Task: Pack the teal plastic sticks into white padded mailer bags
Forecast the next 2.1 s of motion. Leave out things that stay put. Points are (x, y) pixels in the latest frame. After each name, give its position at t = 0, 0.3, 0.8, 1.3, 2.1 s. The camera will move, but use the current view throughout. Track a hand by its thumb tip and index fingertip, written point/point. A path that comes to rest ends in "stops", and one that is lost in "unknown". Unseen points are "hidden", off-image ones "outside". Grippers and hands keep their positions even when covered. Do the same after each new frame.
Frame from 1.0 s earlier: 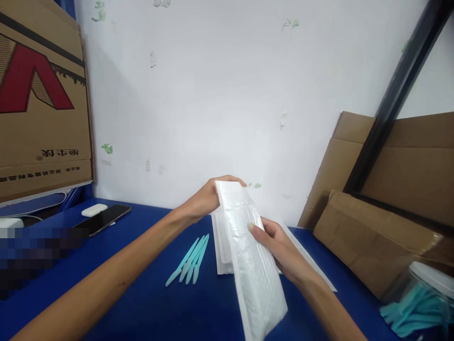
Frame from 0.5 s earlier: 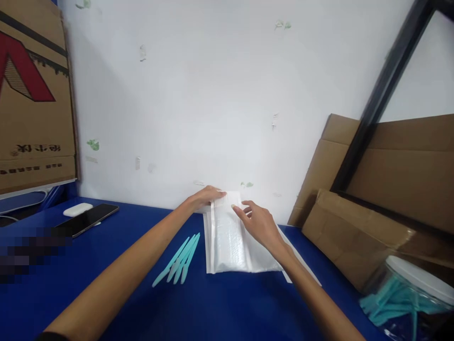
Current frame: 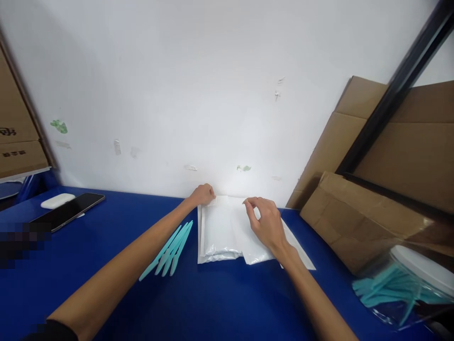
left hand: (218, 195)/(216, 192) (215, 192)/(213, 190) (170, 200)/(178, 201) (62, 274)/(79, 268) (8, 288)/(40, 280)
right hand: (248, 204)/(244, 206) (256, 203)/(252, 205) (273, 234)/(265, 236) (280, 281)/(276, 278) (274, 281)/(273, 276)

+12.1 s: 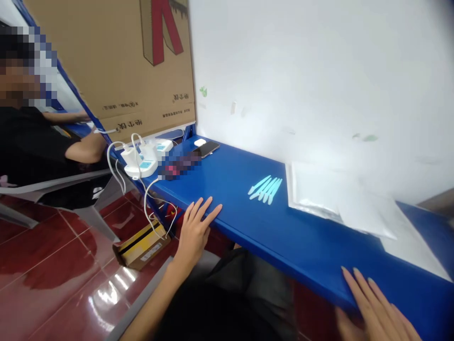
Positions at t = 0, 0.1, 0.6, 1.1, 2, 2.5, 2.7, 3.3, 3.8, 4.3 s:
clear plastic jar of teal sticks: outside outside outside outside outside outside outside outside outside (290, 303)
round white jar lid: outside outside outside outside outside outside outside (342, 315) (288, 337) (226, 215)
left hand: (203, 222)/(220, 206) (203, 222)/(220, 207) (221, 243)/(218, 216) (224, 249)/(223, 225) (227, 249)/(226, 227) (230, 249)/(226, 228) (231, 249)/(227, 228) outside/(352, 281) outside/(321, 333) (245, 197)/(245, 201)
right hand: (343, 298)/(350, 274) (345, 300)/(348, 273) (347, 308)/(347, 277) (348, 305)/(345, 276) (358, 308)/(352, 271) unknown

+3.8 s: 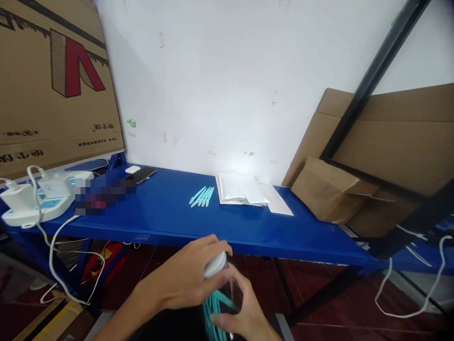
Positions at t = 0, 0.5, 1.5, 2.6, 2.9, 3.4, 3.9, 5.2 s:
clear plastic jar of teal sticks: (221, 305) (229, 269) (228, 271) (225, 276) (221, 279) (224, 274) (221, 279) (223, 278)
round white jar lid: (215, 264) (168, 217) (167, 211) stops
left hand: (233, 273)/(235, 258) (181, 198)/(184, 206) (208, 252)/(214, 251) (203, 253)/(213, 253) (194, 258)/(205, 265) (203, 251)/(207, 259) (198, 268)/(203, 283) (215, 261)/(214, 276)
right hand: (216, 321)/(212, 261) (225, 284)/(240, 248) (223, 292)/(236, 251) (221, 295)/(233, 253) (218, 298)/(229, 256) (220, 295)/(233, 252) (218, 299)/(229, 257) (218, 300)/(231, 255)

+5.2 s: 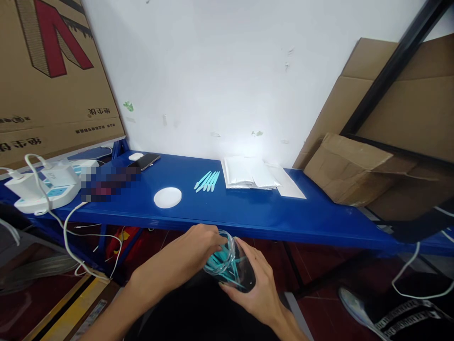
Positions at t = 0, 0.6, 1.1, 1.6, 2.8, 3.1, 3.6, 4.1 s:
small bunch of teal plastic sticks: hidden hidden hidden hidden (219, 240) (210, 222) (175, 169) (177, 176)
left hand: (222, 246)/(221, 261) (227, 244)/(235, 248) (236, 241)/(242, 246) (226, 226)/(226, 229) (224, 223)/(226, 229) (207, 206)/(207, 205) (162, 162)/(161, 162) (169, 174)/(166, 170)

